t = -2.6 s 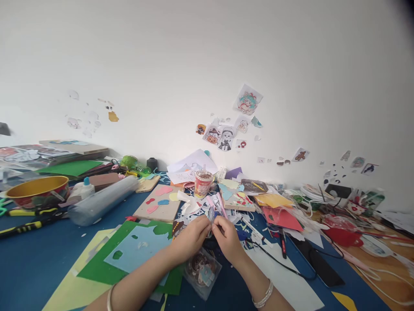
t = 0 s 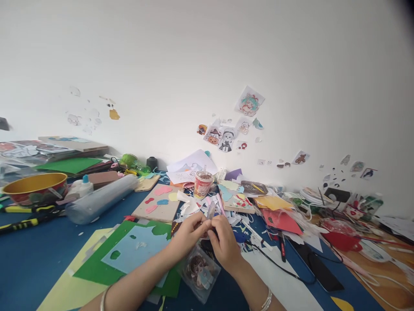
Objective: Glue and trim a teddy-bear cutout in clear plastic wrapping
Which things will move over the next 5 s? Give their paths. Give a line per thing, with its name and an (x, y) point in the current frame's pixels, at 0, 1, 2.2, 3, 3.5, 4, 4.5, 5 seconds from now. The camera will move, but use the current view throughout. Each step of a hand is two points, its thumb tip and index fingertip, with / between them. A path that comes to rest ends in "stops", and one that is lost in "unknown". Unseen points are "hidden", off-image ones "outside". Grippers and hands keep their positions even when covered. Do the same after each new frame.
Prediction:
teddy-bear cutout in clear plastic: (211, 213) (208, 215) (182, 204) (197, 218) (198, 220) (196, 220) stops
left hand: (209, 220)/(204, 230) (209, 213)/(209, 219) (184, 196)/(185, 192) (204, 211)/(196, 212) (204, 211)/(195, 214) (205, 211)/(199, 211) stops
right hand: (213, 228)/(207, 229) (212, 222)/(208, 231) (204, 239)/(201, 227) (203, 245)/(201, 227) (202, 239)/(205, 235) (200, 236)/(203, 234) stops

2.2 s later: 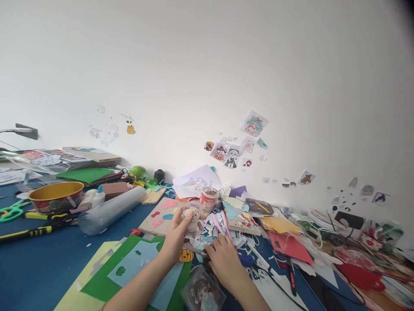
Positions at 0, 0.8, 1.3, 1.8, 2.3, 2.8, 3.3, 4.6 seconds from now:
teddy-bear cutout in clear plastic: (191, 219) (205, 235) (206, 237) (204, 237) (203, 238) (202, 236) (204, 239) (201, 240)
left hand: (194, 211)/(194, 206) (212, 227)/(203, 229) (212, 228)/(203, 230) (213, 228)/(207, 228) (211, 232)/(208, 231) (210, 230)/(207, 227) (211, 233)/(208, 230) (208, 237)/(208, 235)
right hand: (209, 259)/(206, 246) (211, 264)/(208, 246) (209, 258)/(211, 254) (207, 255)/(210, 254) (207, 255)/(210, 254) (207, 252)/(210, 257) (207, 254)/(211, 258) (207, 256)/(210, 262)

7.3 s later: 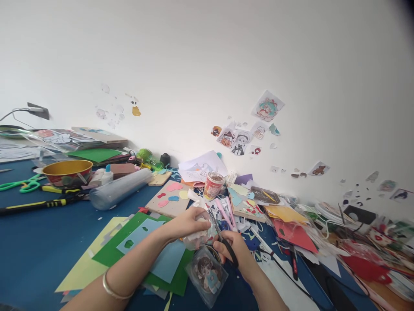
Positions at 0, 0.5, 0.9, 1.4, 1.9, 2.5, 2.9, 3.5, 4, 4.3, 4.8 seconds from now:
teddy-bear cutout in clear plastic: (200, 230) (200, 230) (200, 231) (200, 231) (206, 227) (205, 220) (209, 219) (214, 218) (215, 219) (220, 218) (213, 217)
black-handled scissors: (222, 239) (221, 239) (221, 239) (221, 238) (229, 228) (222, 233) (227, 231) (238, 226) (239, 225) (239, 225) (234, 226)
left hand: (212, 225)/(209, 227) (213, 224)/(207, 226) (212, 227)/(208, 230) (211, 225)/(207, 228) (215, 212)/(216, 211) (204, 197)/(209, 201) (205, 199)/(213, 198) (214, 211)/(217, 208) (216, 216)/(219, 209) (218, 233)/(226, 207) (217, 231)/(216, 202)
right hand: (211, 242)/(214, 247) (209, 242)/(214, 246) (211, 244)/(213, 248) (209, 241)/(213, 246) (219, 225)/(219, 231) (215, 231)/(212, 234) (214, 231)/(214, 226) (227, 224)/(227, 221) (228, 221)/(228, 219) (229, 221)/(228, 220) (223, 222)/(220, 223)

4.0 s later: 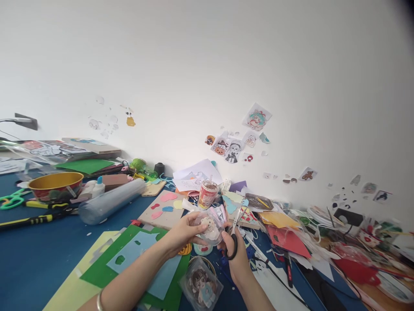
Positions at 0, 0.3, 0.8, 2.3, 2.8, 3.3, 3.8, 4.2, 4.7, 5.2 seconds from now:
teddy-bear cutout in clear plastic: (210, 229) (214, 228) (207, 227) (216, 235) (217, 233) (209, 240) (217, 241) (209, 231) (213, 226) (210, 234)
left hand: (210, 226)/(213, 218) (212, 242)/(220, 216) (212, 240)/(211, 211) (215, 246)/(205, 256) (212, 232)/(208, 245) (212, 224)/(204, 234) (214, 228)/(225, 245) (211, 225)/(216, 229) (208, 216)/(201, 223) (212, 228)/(209, 227)
right hand: (222, 230)/(222, 228) (223, 230)/(222, 229) (217, 231)/(215, 233) (229, 228)/(230, 228) (230, 229)/(230, 227) (223, 231)/(224, 230) (225, 228)/(227, 227) (225, 234)/(227, 229) (221, 233)/(219, 230) (220, 235)/(218, 235)

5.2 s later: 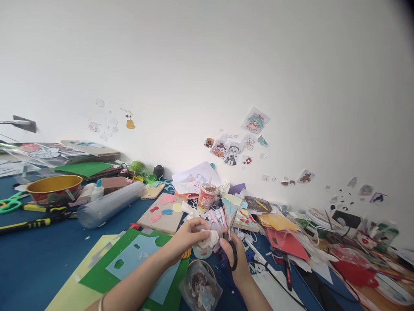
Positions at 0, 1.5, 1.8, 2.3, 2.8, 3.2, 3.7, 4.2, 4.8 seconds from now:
teddy-bear cutout in clear plastic: (210, 237) (203, 232) (207, 237) (202, 235) (199, 235) stops
black-handled scissors: (230, 239) (218, 246) (221, 244) (216, 249) (215, 248) (215, 248) stops
left hand: (212, 231)/(209, 230) (209, 224)/(201, 225) (216, 235)/(208, 232) (208, 226)/(202, 228) (210, 225)/(206, 230) (211, 228)/(207, 233) (209, 230)/(203, 225) (206, 239)/(205, 235) (204, 236)/(203, 231)
right hand: (220, 238)/(218, 238) (205, 250)/(208, 248) (209, 244)/(207, 246) (204, 253)/(201, 244) (202, 253)/(203, 246) (203, 254)/(202, 247) (207, 253)/(207, 249) (208, 255)/(203, 251) (204, 256)/(206, 257)

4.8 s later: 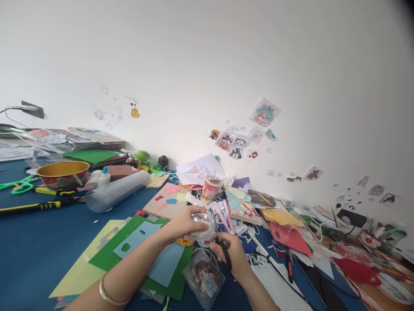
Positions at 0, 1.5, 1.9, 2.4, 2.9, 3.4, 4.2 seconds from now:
teddy-bear cutout in clear plastic: (203, 226) (201, 229) (202, 228) (209, 227) (211, 224) (207, 216) (200, 216)
black-handled scissors: (220, 241) (217, 242) (230, 231) (234, 231) (234, 233) (227, 237) (220, 243)
left hand: (208, 226)/(207, 221) (206, 237)/(207, 234) (207, 231)/(204, 226) (211, 237)/(213, 217) (217, 218)/(218, 229) (213, 214)/(212, 215) (203, 217)/(205, 215)
right hand: (208, 245)/(209, 246) (204, 247)/(207, 247) (217, 232)/(218, 226) (222, 230)/(226, 226) (221, 232)/(225, 228) (216, 238)/(218, 235) (214, 258)/(209, 256)

